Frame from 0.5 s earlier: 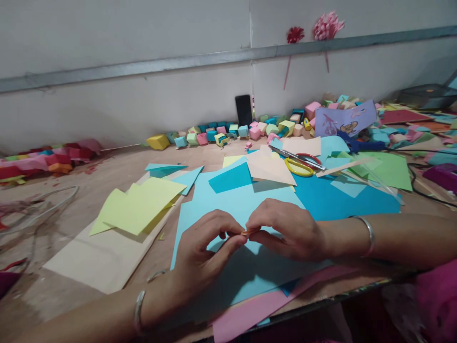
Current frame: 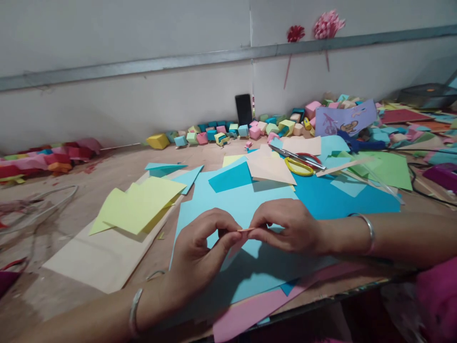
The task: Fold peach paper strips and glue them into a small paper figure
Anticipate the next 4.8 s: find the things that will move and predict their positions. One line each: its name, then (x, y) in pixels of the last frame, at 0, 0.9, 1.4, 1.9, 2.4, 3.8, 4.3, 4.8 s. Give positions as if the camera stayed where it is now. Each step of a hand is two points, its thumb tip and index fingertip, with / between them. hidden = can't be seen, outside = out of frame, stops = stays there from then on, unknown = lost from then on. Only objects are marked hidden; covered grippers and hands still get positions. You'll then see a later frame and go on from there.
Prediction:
folded peach paper piece: (244, 231) (246, 226) (234, 200) (233, 212) (242, 222) (254, 227) (250, 229) (247, 222)
left hand: (239, 230)/(239, 240) (244, 228)/(243, 232) (248, 235)/(252, 229) (247, 233)/(257, 242) (233, 226)/(249, 218) (244, 245)/(262, 224) (243, 241)/(260, 223) (238, 235)/(253, 221)
right hand: (250, 235)/(253, 236) (252, 227)/(254, 228) (254, 196)/(259, 198) (256, 250)/(250, 248) (264, 230)/(255, 220) (258, 243)/(261, 232) (257, 233)/(261, 230) (260, 228)/(259, 225)

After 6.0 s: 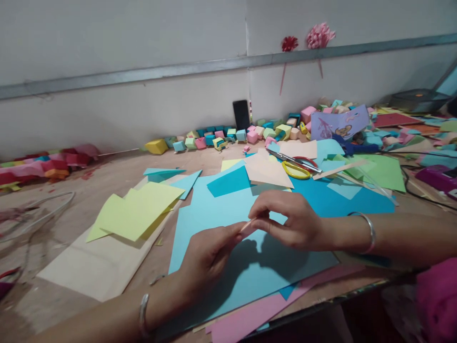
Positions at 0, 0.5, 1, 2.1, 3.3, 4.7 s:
left hand: (239, 241)/(254, 227) (236, 228)/(243, 233) (236, 234)/(246, 239) unknown
right hand: (253, 225)/(252, 224) (259, 209)/(260, 212) (256, 215)/(258, 215) (259, 229)/(265, 235) (270, 237)/(275, 242) (272, 215)/(273, 222)

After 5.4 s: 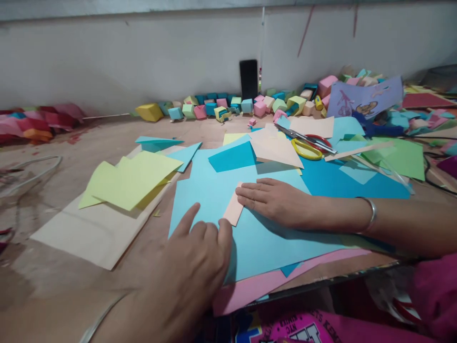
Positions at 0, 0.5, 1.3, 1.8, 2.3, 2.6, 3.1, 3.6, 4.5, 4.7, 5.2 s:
folded peach paper piece: (234, 208) (243, 198) (244, 197) (251, 202) (253, 200) (251, 200) (257, 199) (256, 199) (254, 194) (252, 193) (250, 194)
left hand: (224, 244)/(223, 235) (227, 213)/(227, 214) (242, 206)/(236, 202) (245, 216)/(236, 208) (245, 217)/(243, 201) (245, 217)/(243, 202) (244, 215)/(244, 203) (235, 197)/(240, 200) (240, 206)/(238, 212) (236, 200)/(236, 205) (241, 200)/(232, 184)
right hand: (255, 207)/(238, 201) (255, 195)/(256, 198) (256, 204)/(253, 200) (276, 229)/(273, 232) (271, 194)/(267, 198) (264, 201)/(268, 197) (297, 200)/(290, 208) (294, 204)/(285, 204) (271, 212)/(280, 206) (271, 200)/(275, 200) (261, 204)/(276, 200)

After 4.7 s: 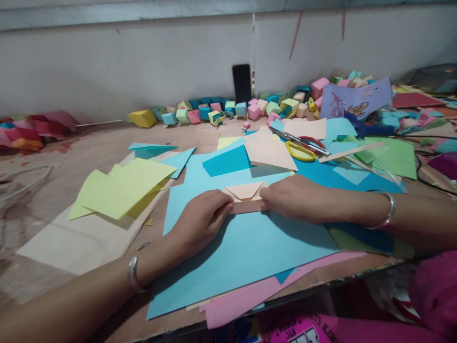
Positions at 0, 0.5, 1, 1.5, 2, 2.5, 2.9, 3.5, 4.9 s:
folded peach paper piece: (247, 198) (245, 199) (246, 198) (250, 199) (249, 198) (242, 200) (250, 199) (230, 233) (245, 209)
left hand: (231, 206)/(231, 211) (236, 206)/(227, 189) (230, 209)/(222, 188) (232, 212)/(234, 209) (254, 264)/(247, 219) (235, 251)/(198, 247) (234, 224)/(239, 201) (231, 213)/(238, 215) (248, 246)/(241, 232)
right hand: (267, 204)/(271, 205) (256, 209)/(272, 204) (273, 211)/(282, 202) (277, 211)/(283, 202) (278, 210)/(284, 201) (282, 210)/(286, 204) (280, 212)/(277, 205) (264, 215)/(253, 222) (258, 222)/(265, 222)

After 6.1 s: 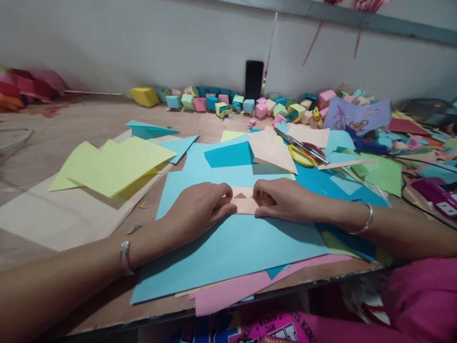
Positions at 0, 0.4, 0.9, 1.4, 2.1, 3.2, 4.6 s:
folded peach paper piece: (243, 201) (246, 201) (246, 200) (245, 201) (240, 200) (239, 199) (236, 182)
left hand: (234, 207)/(228, 201) (232, 207)/(227, 200) (232, 206)/(227, 199) (231, 207)/(228, 198) (224, 210)/(220, 191) (237, 219)/(234, 197) (244, 211)/(248, 202)
right hand: (257, 213)/(258, 201) (276, 210)/(269, 205) (283, 212)/(253, 214) (258, 227)/(256, 226) (273, 218)/(258, 221) (254, 201)/(257, 202) (246, 236)/(242, 215)

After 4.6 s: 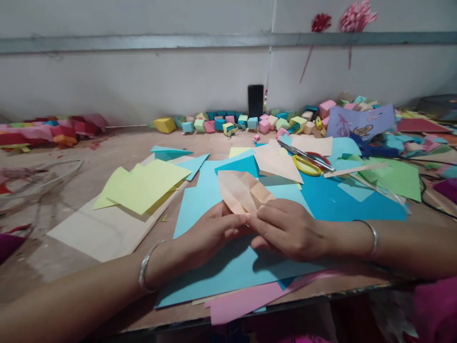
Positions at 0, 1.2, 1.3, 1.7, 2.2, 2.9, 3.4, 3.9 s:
folded peach paper piece: (243, 194) (248, 216) (248, 217) (249, 222) (253, 226) (252, 238) (258, 229) (262, 228)
left hand: (252, 221)/(255, 212) (248, 213)/(249, 221) (248, 214)/(249, 216) (247, 214)/(250, 209) (248, 218)/(249, 218) (242, 223)/(246, 215) (248, 213)/(242, 209) (254, 218)/(256, 209)
right hand: (254, 244)/(251, 224) (261, 202)/(257, 178) (260, 202)/(259, 188) (260, 205)/(258, 207) (259, 206)/(263, 205) (265, 216)/(264, 215) (262, 204)/(259, 198) (263, 203)/(261, 202)

